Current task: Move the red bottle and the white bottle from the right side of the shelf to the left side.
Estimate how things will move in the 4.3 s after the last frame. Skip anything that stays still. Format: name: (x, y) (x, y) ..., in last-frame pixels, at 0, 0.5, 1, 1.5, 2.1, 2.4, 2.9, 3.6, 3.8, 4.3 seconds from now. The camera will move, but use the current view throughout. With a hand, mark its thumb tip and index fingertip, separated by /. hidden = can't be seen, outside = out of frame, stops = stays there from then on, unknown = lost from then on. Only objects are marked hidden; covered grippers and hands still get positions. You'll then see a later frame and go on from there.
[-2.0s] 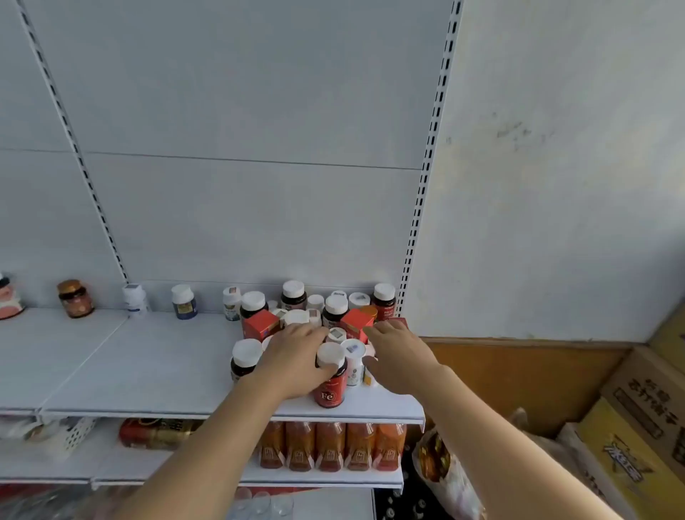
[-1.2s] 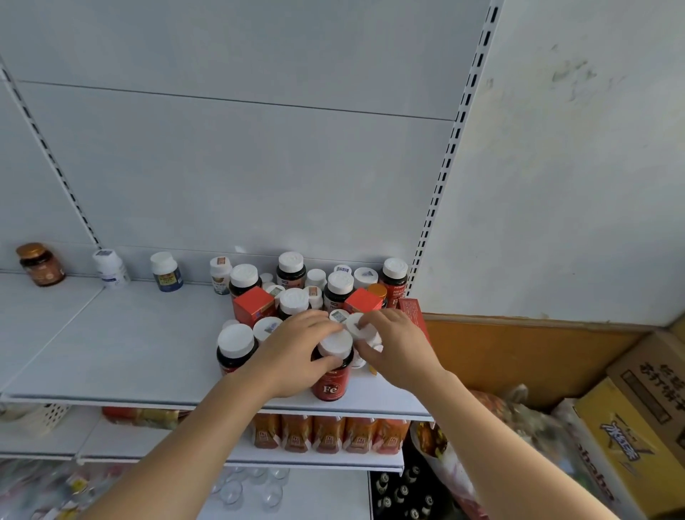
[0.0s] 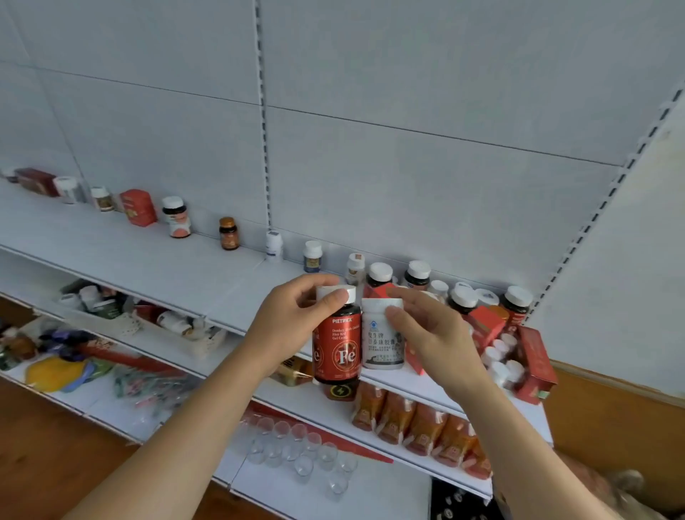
red Fe bottle with white cap: (336, 336) (201, 318) (146, 264) (86, 247) (58, 227) (48, 215) (45, 206) (57, 210) (59, 209) (59, 198)
white bottle with blue logo: (382, 333) (204, 310) (150, 238) (79, 217) (40, 195) (36, 183) (47, 183) (82, 196) (86, 197) (65, 186)
left hand: (344, 292)/(343, 278) (155, 267)/(159, 254) (106, 210)/(107, 202) (30, 189)/(35, 183) outside/(8, 168) outside/(6, 158) outside (3, 162)/(12, 157) (7, 162)/(16, 157) (0, 155)/(10, 149)
right hand: (393, 308)/(385, 292) (203, 289)/(206, 274) (147, 223)/(149, 211) (72, 203)/(73, 192) (33, 184)/(35, 174) (27, 172)/(33, 164) (34, 177)/(41, 169) (71, 187)/(79, 186) (75, 191)/(81, 190) (50, 174)/(58, 169)

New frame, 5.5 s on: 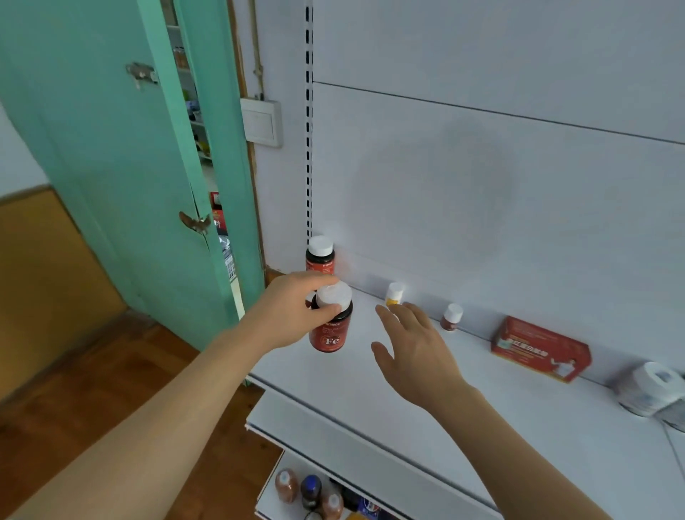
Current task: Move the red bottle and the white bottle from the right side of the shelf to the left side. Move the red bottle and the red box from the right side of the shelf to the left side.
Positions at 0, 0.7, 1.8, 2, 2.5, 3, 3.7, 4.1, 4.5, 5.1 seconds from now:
red Fe bottle with white cap: (331, 318) (347, 274) stops
left hand: (336, 307)/(337, 277) (349, 264)/(356, 248) (377, 270)/(380, 258) (428, 306)/(434, 285) outside outside unknown
right hand: (377, 345)/(384, 309) (358, 305)/(374, 281) (376, 315)/(412, 298) (420, 349)/(467, 329) outside unknown

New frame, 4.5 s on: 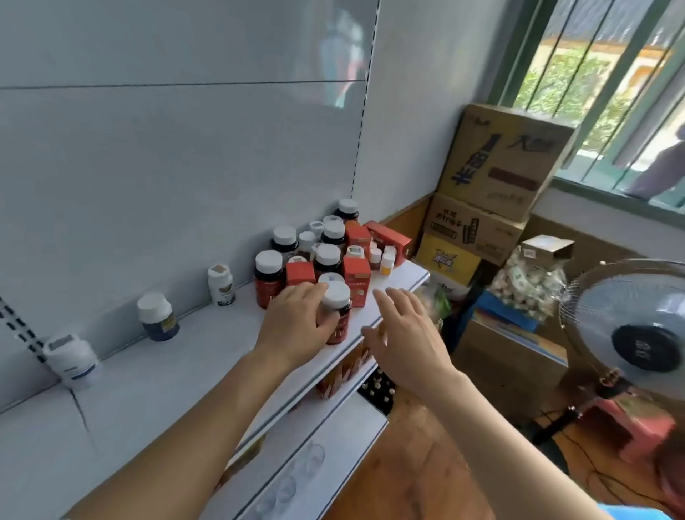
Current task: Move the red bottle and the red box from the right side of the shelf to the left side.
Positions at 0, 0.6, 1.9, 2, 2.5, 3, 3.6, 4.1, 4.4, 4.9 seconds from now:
red Fe bottle with white cap: (336, 312) (339, 311) (310, 355) (290, 379) outside outside hidden hidden hidden hidden
red box with yellow cartoon figure: (358, 280) (353, 281) (317, 325) (299, 341) outside outside outside outside outside outside
left hand: (335, 311)/(323, 283) (348, 296)/(335, 273) (319, 308)/(284, 301) (299, 333)/(258, 326) outside unknown
right hand: (364, 323)/(376, 283) (367, 273)/(359, 251) (342, 298)/(321, 285) (324, 314)/(302, 301) outside outside outside outside outside outside

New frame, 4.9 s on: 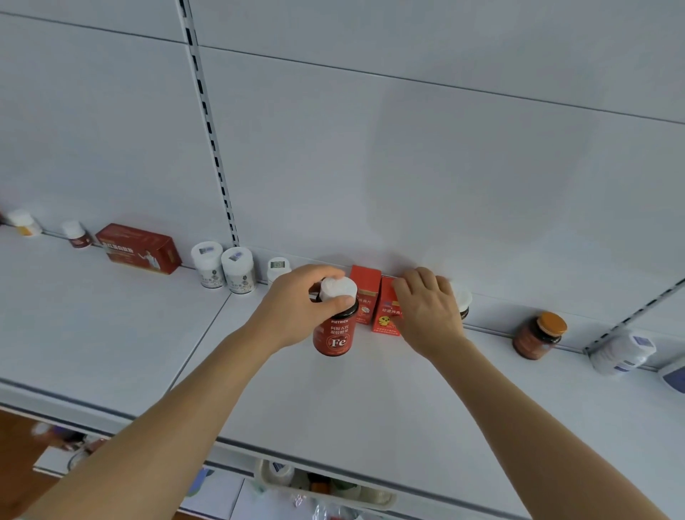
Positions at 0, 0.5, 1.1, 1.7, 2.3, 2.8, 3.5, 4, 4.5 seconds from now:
red Fe bottle with white cap: (335, 317) (334, 312) (189, 312) outside outside outside outside outside outside
left hand: (349, 298)/(346, 273) (347, 292)/(344, 269) (207, 288)/(202, 259) outside outside outside outside outside outside
right hand: (405, 316)/(404, 295) (398, 315)/(402, 293) (261, 298)/(267, 271) outside outside outside outside outside outside

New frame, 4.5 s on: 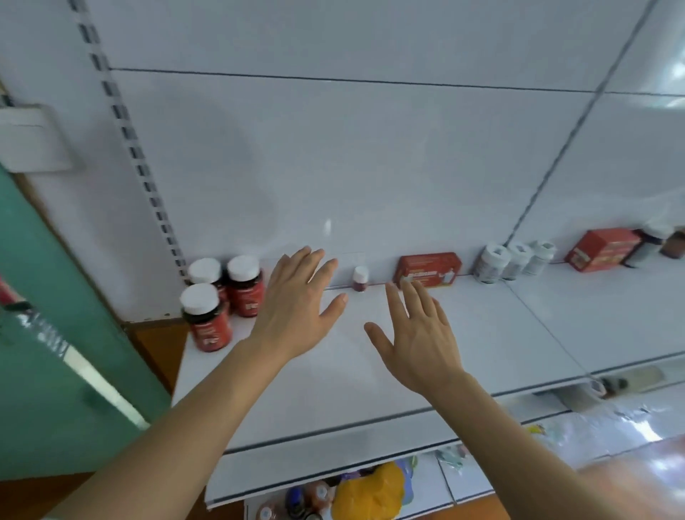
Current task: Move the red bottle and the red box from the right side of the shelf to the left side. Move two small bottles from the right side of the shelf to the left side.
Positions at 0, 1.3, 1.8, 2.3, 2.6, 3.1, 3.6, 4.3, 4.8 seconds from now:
left hand: (341, 293)/(330, 265) outside outside outside outside outside outside outside outside
right hand: (370, 320)/(392, 283) outside outside outside outside outside outside outside outside

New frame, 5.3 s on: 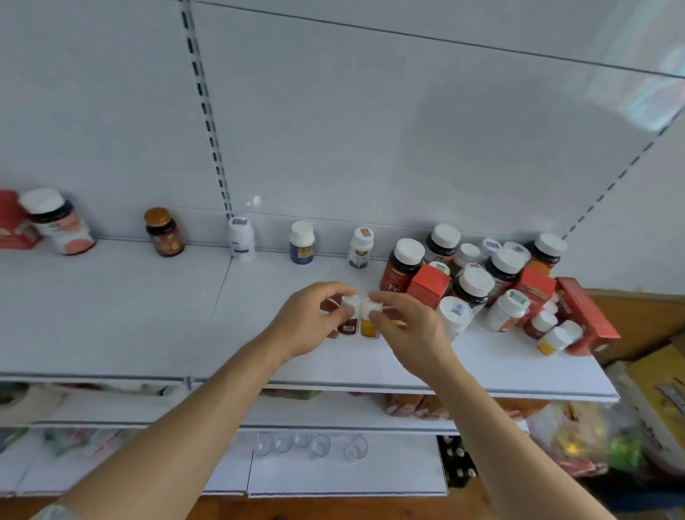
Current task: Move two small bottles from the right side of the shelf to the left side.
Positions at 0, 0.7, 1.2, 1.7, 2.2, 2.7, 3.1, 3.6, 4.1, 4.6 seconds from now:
small dark red bottle with white cap: (349, 316) (125, 352) outside outside outside outside outside outside stops
small white bottle with yellow label: (369, 318) (149, 344) outside outside outside outside outside outside outside outside
left hand: (348, 305)/(354, 289) (120, 342)/(118, 317) outside outside outside outside outside outside outside outside
right hand: (375, 310)/(369, 295) (145, 335)/(136, 318) outside outside outside outside outside outside outside outside

